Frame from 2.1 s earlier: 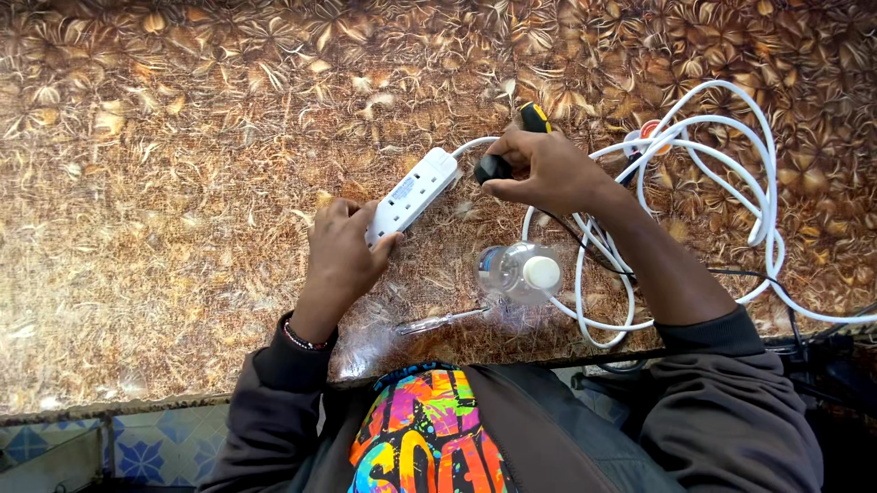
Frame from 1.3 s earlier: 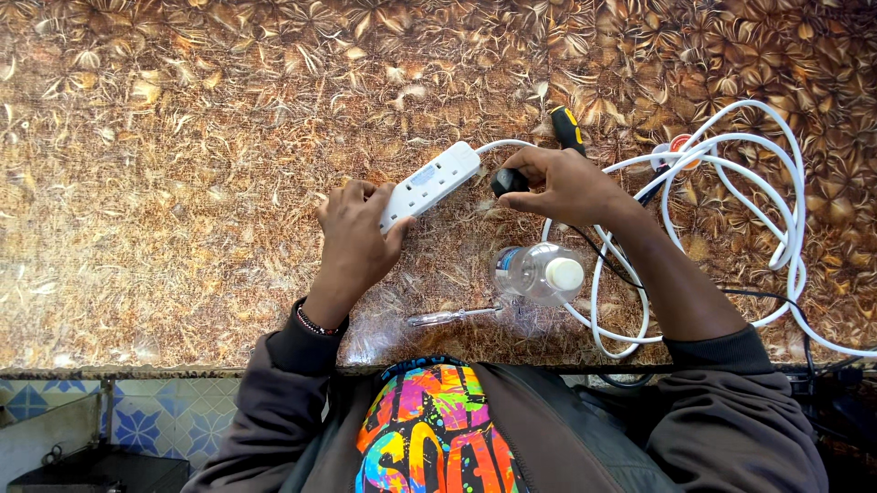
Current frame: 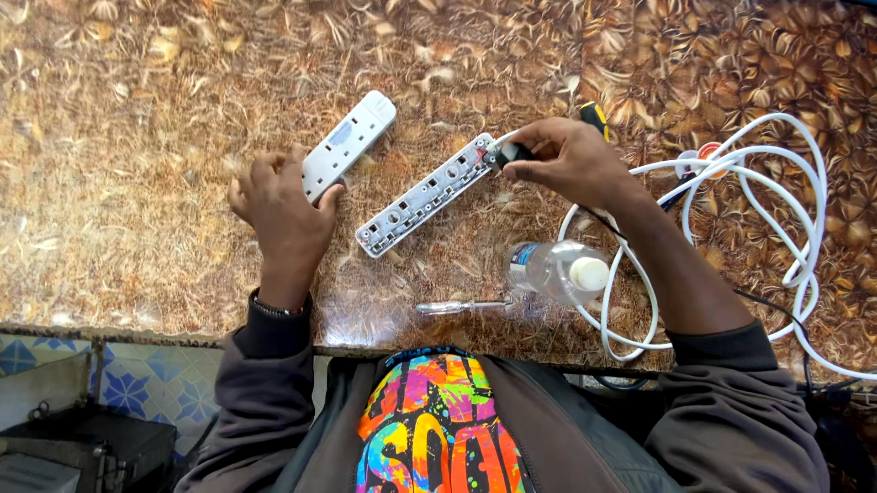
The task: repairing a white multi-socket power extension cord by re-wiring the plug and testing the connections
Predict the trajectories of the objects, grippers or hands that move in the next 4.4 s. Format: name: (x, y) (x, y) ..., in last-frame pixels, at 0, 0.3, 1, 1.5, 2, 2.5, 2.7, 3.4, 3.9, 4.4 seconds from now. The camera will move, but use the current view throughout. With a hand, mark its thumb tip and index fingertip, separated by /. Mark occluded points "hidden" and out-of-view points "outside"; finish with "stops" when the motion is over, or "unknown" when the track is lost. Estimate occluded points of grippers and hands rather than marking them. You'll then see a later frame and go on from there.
open power strip base with white cord: (426, 196) (429, 197) (454, 199) (456, 201) (456, 202) (457, 203) (457, 204) (460, 205) stops
left hand: (333, 182)/(299, 151) (397, 256)/(363, 217) (430, 261)/(403, 225) (425, 270)/(406, 228) (426, 270)/(408, 228) (430, 271)/(410, 230) (431, 270)/(412, 229) (435, 266)/(410, 228) (434, 272)/(414, 232) (436, 276)/(420, 235)
right hand: (509, 174)/(514, 148) (502, 174)/(507, 146) (494, 171)/(500, 141) (488, 180)/(500, 136) (495, 185)/(502, 138) (497, 176)/(498, 135) (495, 174)/(497, 136) (500, 168)/(499, 136) (492, 182)/(494, 142) (491, 186)/(512, 165)

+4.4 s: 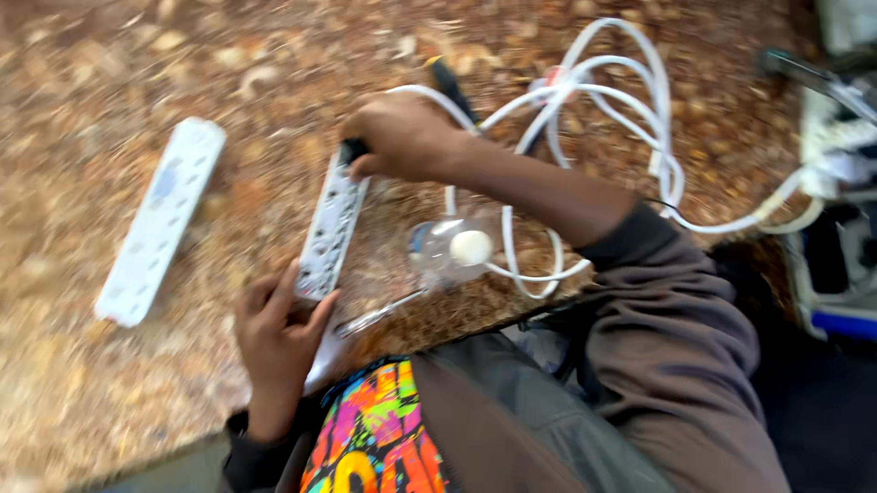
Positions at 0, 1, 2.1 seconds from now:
open power strip base with white cord: (333, 219) (338, 209) (297, 222)
left hand: (334, 294)/(296, 263) (337, 294)/(302, 257) (267, 293)/(315, 327)
right hand: (352, 183)/(365, 153) (354, 138)/(360, 153) (353, 176)/(332, 151)

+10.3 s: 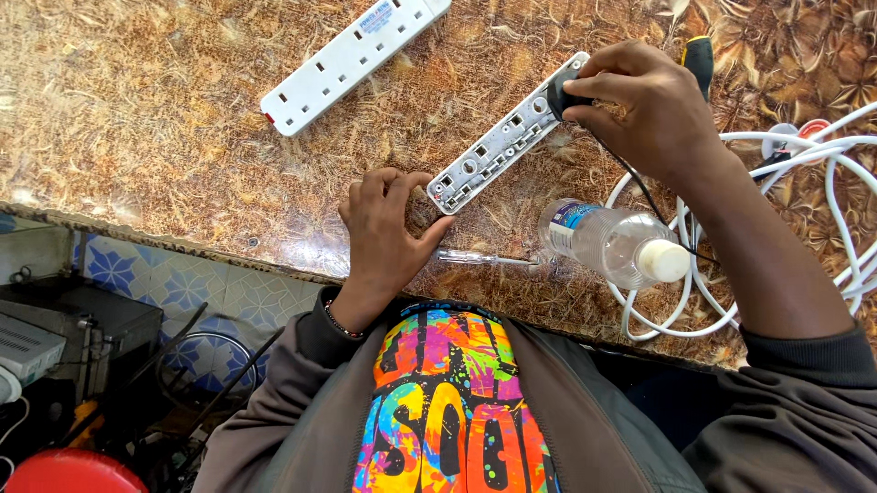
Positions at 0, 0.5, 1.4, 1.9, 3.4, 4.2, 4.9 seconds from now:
left hand: (449, 219)/(425, 181) (452, 218)/(424, 183) (451, 218)/(423, 184) (451, 217)/(423, 182) (500, 198)/(464, 125) (513, 160)/(480, 124) (518, 157)/(483, 110)
right hand: (568, 117)/(567, 84) (562, 119)/(561, 90) (557, 121)/(559, 89) (554, 120)/(558, 92) (557, 108)/(584, 99) (546, 113)/(582, 86) (542, 115)/(581, 83)

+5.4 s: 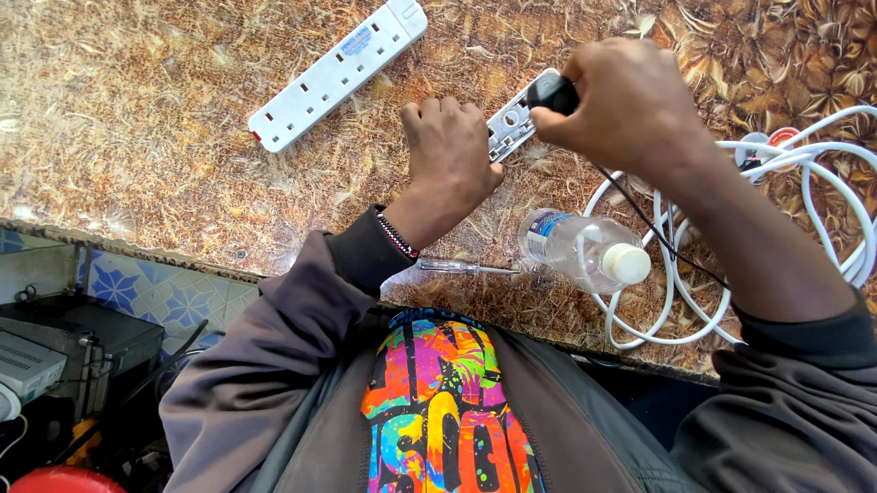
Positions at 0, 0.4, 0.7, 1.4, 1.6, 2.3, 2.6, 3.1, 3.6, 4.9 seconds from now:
open power strip base with white cord: (499, 136) (487, 147) (481, 154) (485, 153) (487, 156) (494, 151) (494, 150) (489, 157) stops
black three-pin plug: (552, 95) (526, 125) (511, 126) (510, 133) (514, 132) (509, 136) stops
left hand: (501, 169)/(465, 127) (503, 194)/(457, 121) (438, 231)/(407, 182) (440, 224)/(415, 190) (444, 224)/(422, 189) (445, 227)/(420, 189) (446, 227)/(421, 189) (450, 227)/(424, 184) (439, 228)/(413, 194) (445, 231)/(415, 198)
right hand: (531, 113)/(570, 98) (514, 149)/(532, 118) (496, 147)/(517, 131) (495, 160)/(527, 135) (504, 158)/(528, 140) (530, 138)/(518, 137) (509, 159)/(519, 142) (505, 163)/(515, 129) (491, 161)/(525, 146) (492, 169)/(525, 137)

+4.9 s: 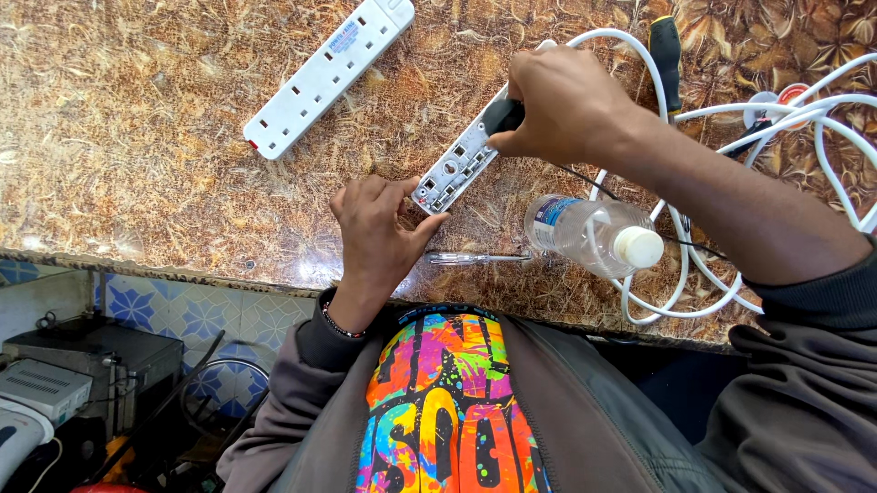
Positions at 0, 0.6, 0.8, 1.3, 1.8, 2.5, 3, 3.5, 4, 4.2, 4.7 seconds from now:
open power strip base with white cord: (482, 134) (486, 125) (486, 122) (467, 125) stops
black three-pin plug: (503, 116) (539, 78) (585, 36) (588, 52) (586, 64) (588, 63) (589, 66) (587, 70) stops
left hand: (450, 217)/(416, 187) (448, 214)/(416, 184) (437, 209)/(412, 175) (406, 203)/(381, 159) (404, 200)/(379, 163) (406, 194)/(379, 155) stops
right hand: (492, 149)/(523, 113) (523, 103)/(552, 87) (578, 56)/(595, 32) (588, 76)/(598, 38) (586, 88)/(598, 47) (588, 86)/(599, 46) (586, 89)/(599, 48) (585, 95)/(599, 51) stops

